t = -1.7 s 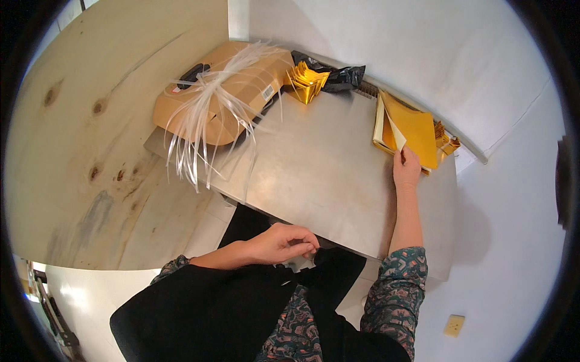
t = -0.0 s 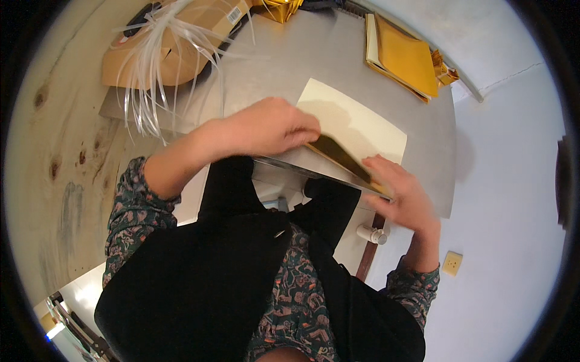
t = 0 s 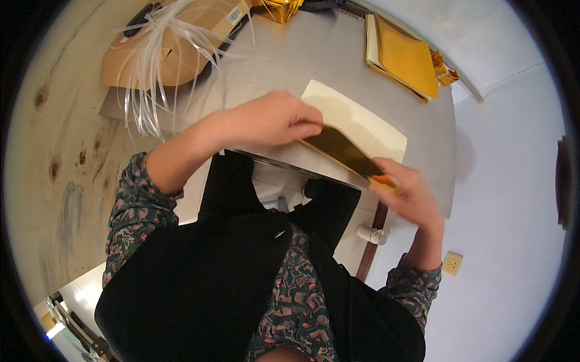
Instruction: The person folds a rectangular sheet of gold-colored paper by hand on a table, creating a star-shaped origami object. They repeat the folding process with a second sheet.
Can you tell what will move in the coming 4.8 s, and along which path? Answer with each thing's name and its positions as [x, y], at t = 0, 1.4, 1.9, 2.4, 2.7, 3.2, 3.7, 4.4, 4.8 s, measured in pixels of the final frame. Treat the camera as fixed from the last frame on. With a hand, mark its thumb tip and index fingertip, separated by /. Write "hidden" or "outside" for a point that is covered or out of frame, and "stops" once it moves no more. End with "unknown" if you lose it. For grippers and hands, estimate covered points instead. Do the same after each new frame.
gold foil paper sheet: [352, 147] [353, 100] [363, 85] [361, 89] [354, 87] [352, 85] [354, 82] stops
left hand: [311, 136]/[310, 130] [324, 68]/[323, 53] [317, 38]/[322, 43] [312, 38]/[316, 43] [301, 35]/[304, 39] [297, 32]/[297, 33] [300, 32]/[304, 32] [308, 32]/[311, 32] [307, 32]/[309, 33]
right hand: [370, 191]/[375, 162] [396, 119]/[402, 100] [421, 110]/[418, 102] [423, 121]/[420, 113] [418, 125]/[415, 112] [410, 119]/[409, 111] [416, 115]/[415, 109] [422, 118]/[421, 112] [422, 118]/[421, 112]

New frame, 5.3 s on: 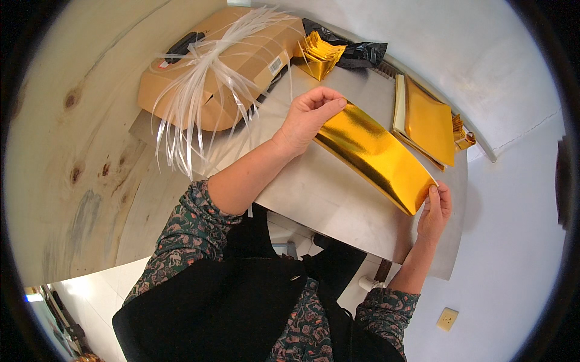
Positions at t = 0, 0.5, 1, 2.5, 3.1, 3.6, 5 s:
gold foil paper sheet: [379, 155] [377, 155] [378, 157] [369, 185] [369, 190] [371, 190] [376, 194]
left hand: [339, 101]/[341, 101] [337, 102]/[339, 101] [332, 100]/[335, 98] [329, 144]/[326, 145] [337, 162]/[357, 161] [342, 182]/[355, 163] [341, 170]/[358, 161]
right hand: [434, 187]/[433, 183] [431, 187]/[430, 182] [434, 186]/[433, 182] [419, 195]/[416, 196] [414, 198]/[412, 200] [413, 197]/[411, 198] [347, 225]/[361, 194]

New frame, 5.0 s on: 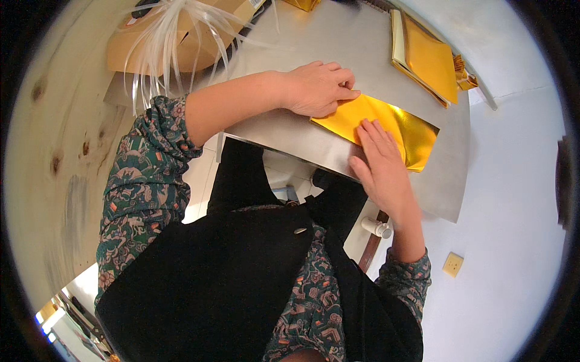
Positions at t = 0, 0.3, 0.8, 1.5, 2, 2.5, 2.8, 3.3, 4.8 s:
gold foil paper sheet: [379, 127] [378, 130] [381, 132] [382, 131] [379, 131] [378, 129] [373, 131] [370, 130] [360, 128]
left hand: [336, 102]/[355, 93] [333, 101]/[357, 95] [342, 104]/[358, 96] [330, 110]/[357, 93] [317, 120]/[356, 93] [304, 121]/[357, 95] [301, 123]/[354, 94] [301, 120]/[350, 93] [294, 124]/[349, 93]
right hand: [349, 162]/[362, 128] [323, 154]/[334, 115] [304, 159]/[321, 115] [305, 169]/[314, 128] [309, 168]/[321, 130] [314, 178]/[332, 140] [357, 189]/[380, 159] [397, 172]/[413, 148] [386, 165]/[416, 132]

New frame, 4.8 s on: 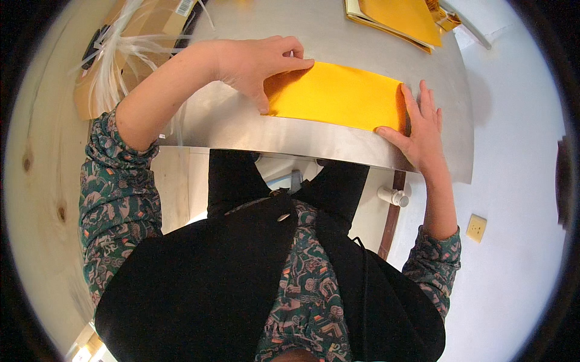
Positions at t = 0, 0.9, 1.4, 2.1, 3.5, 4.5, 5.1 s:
gold foil paper sheet: [335, 96] [336, 93] [328, 89] [326, 91] [316, 102] [327, 115] [329, 139]
left hand: [260, 111]/[311, 62] [258, 105]/[308, 64] [318, 137]/[340, 106] [289, 147]/[303, 117] [263, 115]/[274, 85] [259, 126]/[269, 100] [260, 161]/[280, 119]
right hand: [376, 130]/[404, 86] [364, 108]/[355, 79] unknown

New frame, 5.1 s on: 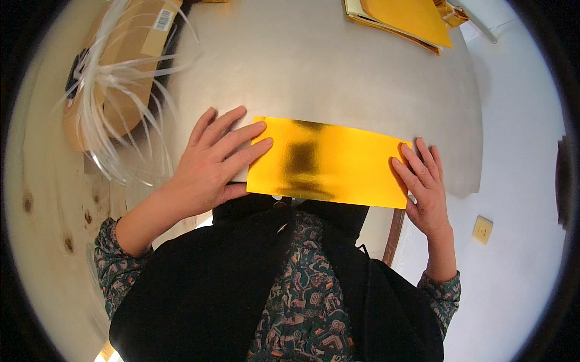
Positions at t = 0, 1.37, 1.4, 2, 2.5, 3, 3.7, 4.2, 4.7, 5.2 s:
gold foil paper sheet: [329, 163] [325, 116] [325, 115] [323, 118] [328, 121] [334, 141] [337, 141] [335, 141] [331, 144] [327, 143]
left hand: [248, 188]/[269, 140] [251, 148]/[265, 109] [250, 147]/[265, 109] [241, 148]/[257, 107] [250, 151]/[266, 110] [257, 181]/[264, 148] [257, 169]/[266, 138] [249, 175]/[264, 145] [244, 180]/[257, 150] [243, 179]/[257, 146]
right hand: [396, 188]/[391, 159] [408, 119]/[411, 100] [407, 119]/[410, 100] [403, 123]/[413, 104] [392, 140]/[408, 108] [298, 187]/[289, 165] [333, 157]/[338, 155] stops

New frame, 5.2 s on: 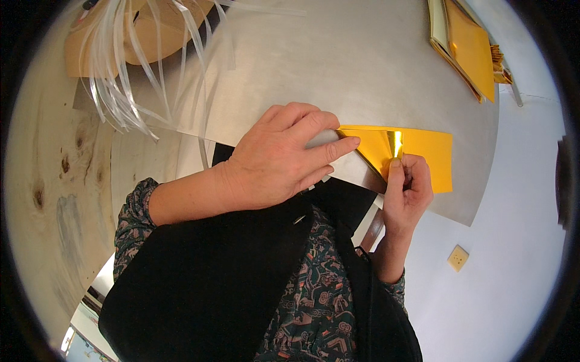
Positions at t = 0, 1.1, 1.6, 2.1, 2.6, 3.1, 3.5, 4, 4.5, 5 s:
gold foil paper sheet: [402, 157] [401, 158] [402, 158] [401, 156] [401, 156] [404, 156] [402, 154] [400, 156] [395, 150] [394, 147]
left hand: [321, 166]/[351, 142] [316, 172]/[347, 138] [322, 171]/[340, 135] [316, 169]/[339, 135] [316, 170]/[339, 135] [321, 166]/[343, 133] [328, 177]/[355, 142] [320, 183]/[363, 143] [315, 173]/[346, 132] [322, 174]/[356, 137]
right hand: [394, 162]/[396, 167] [397, 164]/[398, 169] [396, 163]/[399, 171] [393, 161]/[397, 170] [390, 158]/[396, 169] [389, 156]/[399, 163] [389, 153]/[399, 148] [365, 166]/[372, 147] [378, 193]/[377, 170] [380, 196]/[374, 170]

